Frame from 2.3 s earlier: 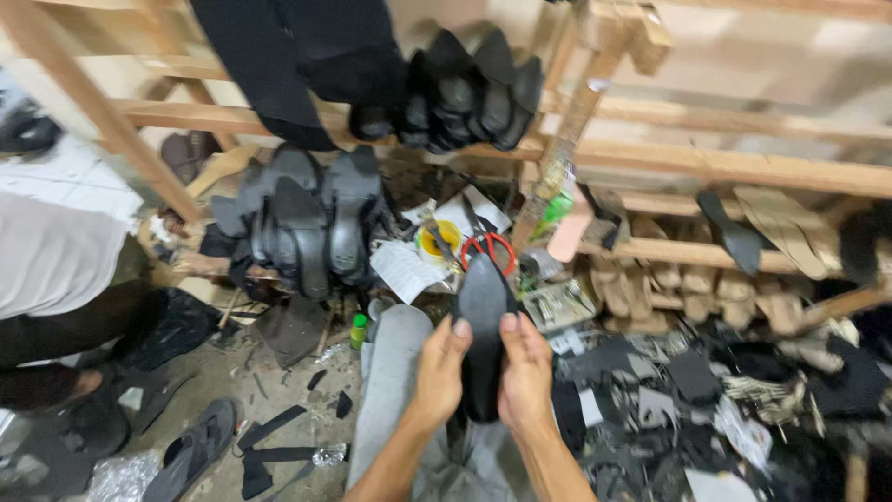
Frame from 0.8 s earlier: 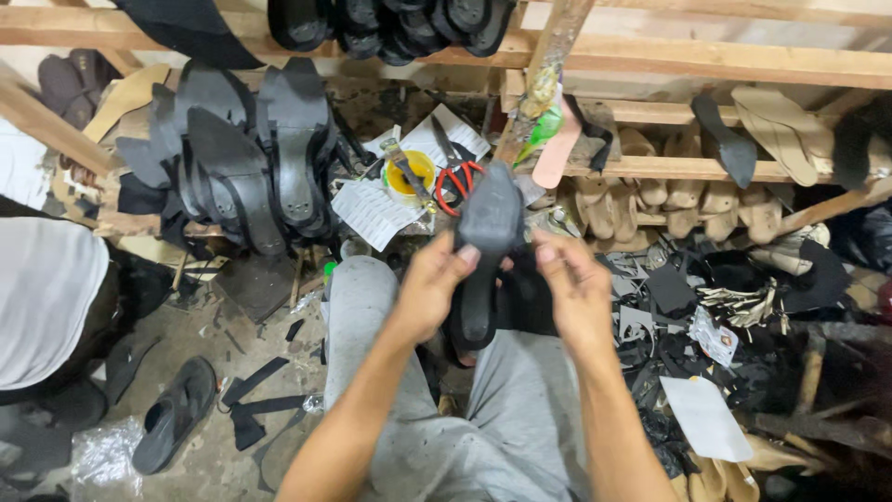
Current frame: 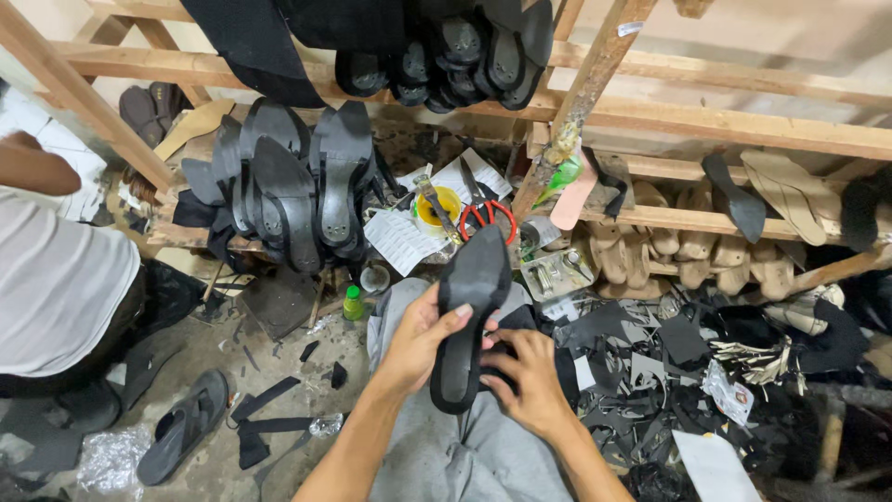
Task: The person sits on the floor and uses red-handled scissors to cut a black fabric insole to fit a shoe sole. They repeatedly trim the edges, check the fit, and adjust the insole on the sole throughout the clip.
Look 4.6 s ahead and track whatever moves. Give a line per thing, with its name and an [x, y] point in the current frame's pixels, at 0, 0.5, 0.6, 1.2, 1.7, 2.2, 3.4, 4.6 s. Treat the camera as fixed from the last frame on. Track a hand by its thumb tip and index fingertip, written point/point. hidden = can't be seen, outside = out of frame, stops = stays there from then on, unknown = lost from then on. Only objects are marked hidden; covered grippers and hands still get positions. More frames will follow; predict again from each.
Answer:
black pointed shoe sole: [467, 315] [440, 301] [456, 322] [488, 310] [502, 302] [506, 336] [445, 259] [444, 271]
black fabric piece: [521, 335] [494, 390] stops
left hand: [469, 309]/[477, 288] [425, 287]/[445, 284] [438, 305]/[466, 308] [491, 335]/[481, 276] [508, 340]/[488, 283] [480, 320]/[530, 321] [463, 275]/[472, 284] [482, 285]/[457, 241]
right hand: [487, 378]/[488, 357] [474, 305]/[460, 285] [522, 291]/[514, 264] [540, 275]/[549, 243] [560, 278]/[554, 243] [560, 265]/[546, 239] [516, 308]/[514, 289] [502, 317]/[512, 314]

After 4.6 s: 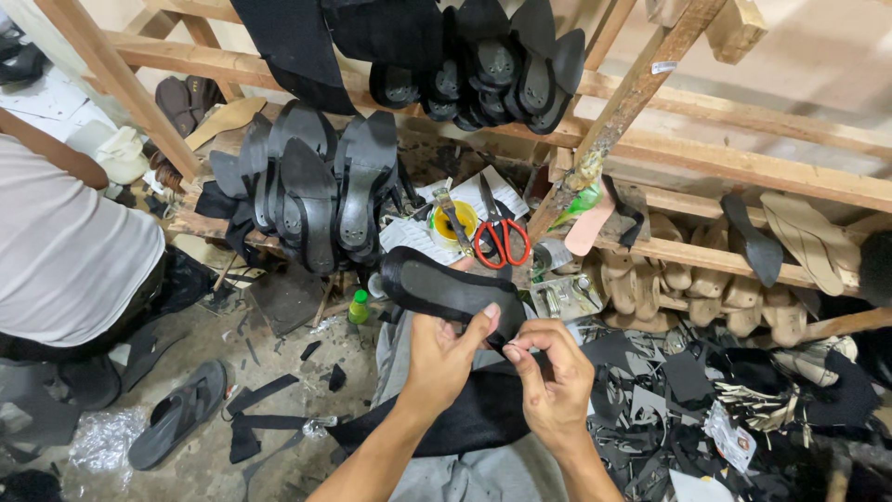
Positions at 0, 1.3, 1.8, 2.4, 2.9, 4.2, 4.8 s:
black pointed shoe sole: [454, 294] [456, 328] [453, 331] [472, 351] [525, 340] [530, 347] [527, 360]
left hand: [491, 312]/[470, 264] [500, 349]/[483, 295] [496, 355]/[479, 302] [513, 358]/[495, 320] [487, 326]/[487, 292] [526, 359]/[517, 361] [529, 363]/[523, 363]
right hand: [508, 347]/[519, 345] [528, 340]/[534, 327] [530, 339]/[542, 320] [546, 335]/[554, 334] [526, 364]/[523, 340] [530, 341]/[576, 288] [613, 264]/[660, 230]

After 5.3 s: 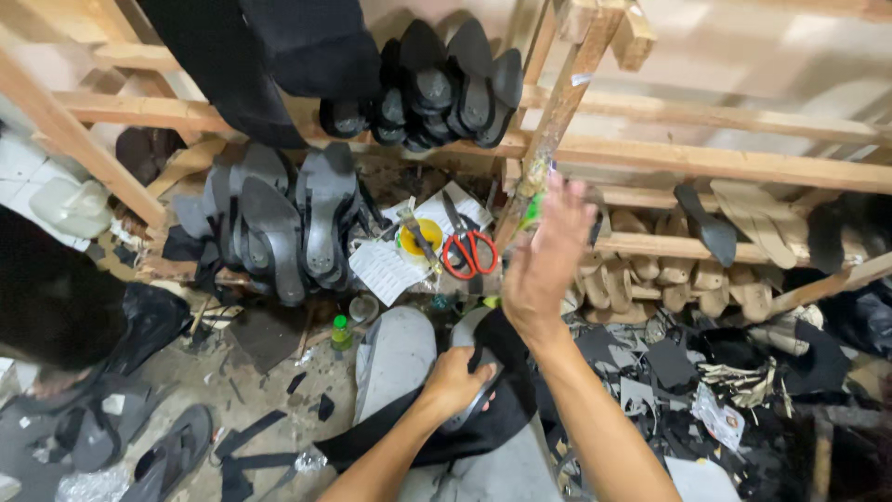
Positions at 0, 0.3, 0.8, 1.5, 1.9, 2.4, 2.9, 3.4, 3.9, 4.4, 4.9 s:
black pointed shoe sole: [488, 365] [483, 354] [493, 337] [486, 337] [486, 332] [501, 330] [514, 315] [506, 332] [507, 304] [491, 335] [479, 336]
left hand: [491, 367]/[483, 373] [491, 364]/[490, 365] [451, 332]/[487, 328] [460, 327]/[458, 298] [488, 344]/[480, 316] [480, 319]/[462, 297] [498, 342]/[487, 310] [482, 336]/[523, 356] [480, 332]/[485, 299] [485, 339]/[498, 323] [480, 350]/[486, 332]
right hand: [519, 246]/[539, 212] [556, 253]/[573, 227] [517, 321]/[513, 315] [495, 339]/[505, 332] [520, 326]/[529, 326] [507, 338]/[520, 341] [520, 327]/[530, 326] [519, 323]/[508, 313] [503, 346]/[511, 314] [551, 306]/[515, 319] [526, 315]/[499, 322]

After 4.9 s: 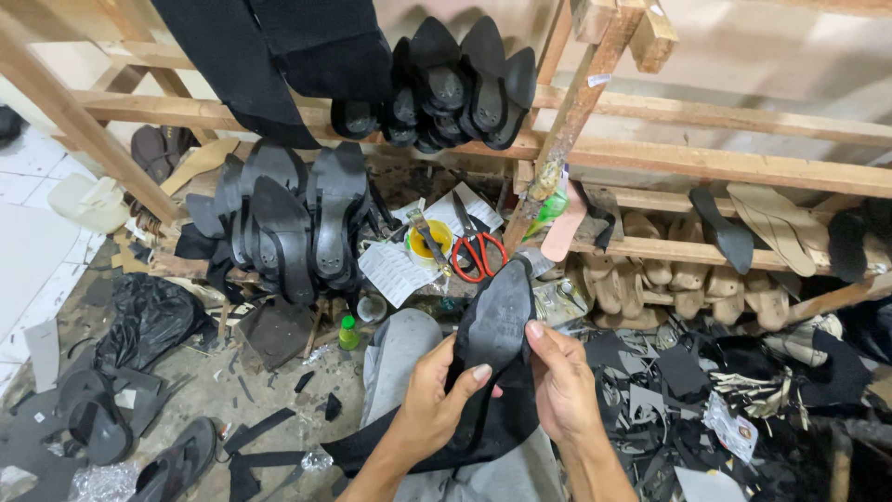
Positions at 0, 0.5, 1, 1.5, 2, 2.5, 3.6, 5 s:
black pointed shoe sole: [488, 351] [471, 331] [505, 351] [479, 359] [512, 315] [492, 317] [499, 320] [491, 333]
left hand: [488, 368]/[495, 348] [462, 340]/[454, 308] [464, 358]/[481, 304] [432, 225]/[481, 279] [441, 276]/[456, 259] [471, 302]/[473, 326] [454, 306]/[459, 308] [453, 307]/[455, 308]
right hand: [537, 330]/[509, 336] [500, 361]/[470, 357] [535, 400]/[482, 368] [476, 399]/[491, 368] [509, 347]/[518, 332] [484, 348]/[506, 328] [504, 353]/[510, 342] [496, 359]/[495, 344]

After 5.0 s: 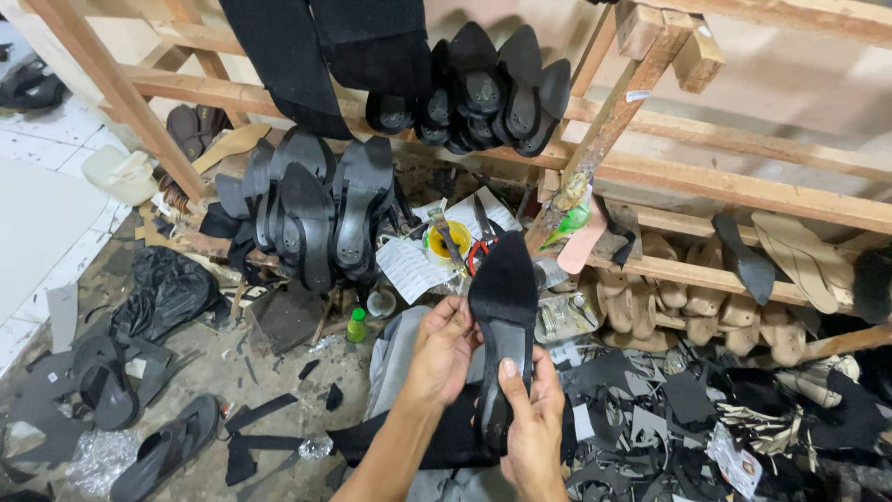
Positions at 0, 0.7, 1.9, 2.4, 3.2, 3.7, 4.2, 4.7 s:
black pointed shoe sole: [503, 337] [501, 335] [481, 335] [489, 341] [484, 337] [473, 330] [479, 356] [488, 350]
left hand: [468, 309]/[469, 310] [467, 319]/[508, 309] [483, 326]/[475, 309] [493, 330]/[490, 310] [469, 316]/[471, 322] [456, 304]/[458, 317] [471, 287]/[476, 276] [500, 375]/[504, 341]
right hand: [507, 364]/[507, 349] [503, 368]/[507, 351] [532, 317]/[517, 319] [528, 320]/[509, 307] [504, 316]/[503, 322] [492, 337]/[487, 325] [493, 353]/[487, 329] [505, 318]/[501, 309]

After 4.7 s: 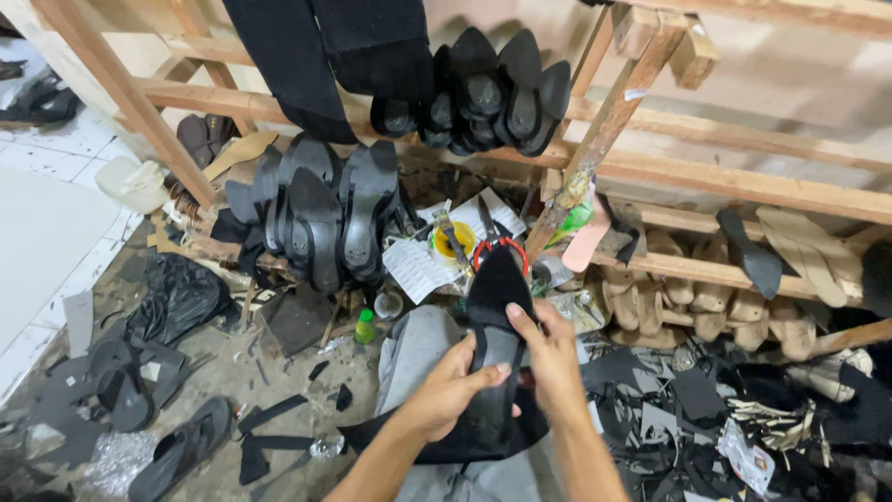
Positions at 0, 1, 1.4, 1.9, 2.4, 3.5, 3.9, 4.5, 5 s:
black pointed shoe sole: [495, 343] [498, 408] [500, 405] [488, 339] [492, 335] [574, 258] [654, 169] [626, 137] [626, 137]
black fabric piece: [453, 438] [453, 438] [453, 438] [453, 438] [453, 438] [453, 438] [453, 438] [453, 438] [449, 413]
left hand: [506, 366]/[510, 334] [512, 408]/[514, 412] [515, 420]/[517, 424] [493, 353]/[496, 324] [451, 242]/[524, 261] [442, 290]/[456, 280] [421, 308]/[430, 299] [415, 341]/[419, 325] [389, 410]/[387, 401]
right hand: [510, 311]/[506, 303] [474, 304]/[525, 250] [507, 300]/[560, 260] [496, 387]/[489, 399] [500, 388]/[483, 398] [552, 331]/[556, 314] [634, 209]/[646, 198] [586, 238]/[580, 235] [518, 373]/[514, 362]

